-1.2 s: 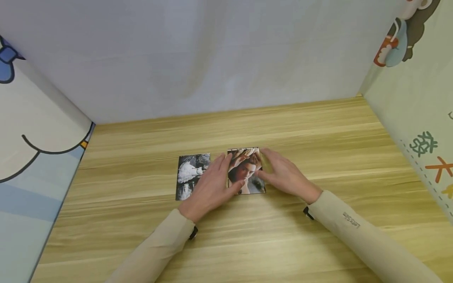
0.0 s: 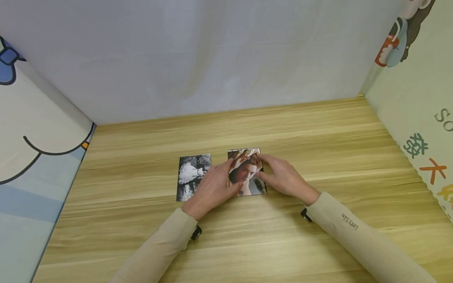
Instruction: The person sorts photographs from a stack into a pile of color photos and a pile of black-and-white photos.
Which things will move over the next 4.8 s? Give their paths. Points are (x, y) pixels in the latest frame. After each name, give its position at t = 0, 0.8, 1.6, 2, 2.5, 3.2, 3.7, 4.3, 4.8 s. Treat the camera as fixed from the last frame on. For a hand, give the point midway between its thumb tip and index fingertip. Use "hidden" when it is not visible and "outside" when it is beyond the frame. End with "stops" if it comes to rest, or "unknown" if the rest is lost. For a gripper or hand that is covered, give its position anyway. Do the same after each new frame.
color portrait photo of a woman: (246, 171) (246, 168) (245, 164) (248, 162) (256, 160) (265, 159) (275, 158) (284, 158) (289, 159)
left hand: (234, 169) (229, 164) (229, 163) (231, 163) (237, 162) (246, 161) (254, 159) (263, 161) (267, 161)
right hand: (253, 162) (254, 160) (257, 157) (261, 155) (268, 153) (277, 153) (286, 151) (293, 151) (297, 152)

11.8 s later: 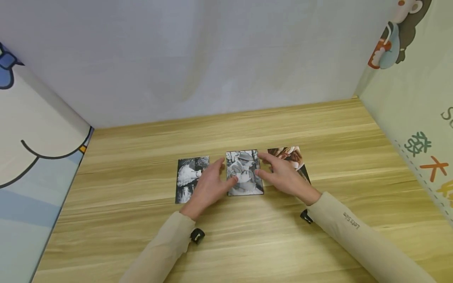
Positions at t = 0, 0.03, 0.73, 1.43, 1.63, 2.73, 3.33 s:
black-and-white photo of a person in a hat: (245, 173) (245, 173) (245, 172) (244, 171) (243, 170) (242, 165) (237, 161)
left hand: (228, 165) (228, 166) (229, 167) (229, 167) (228, 167) (222, 163) (218, 161)

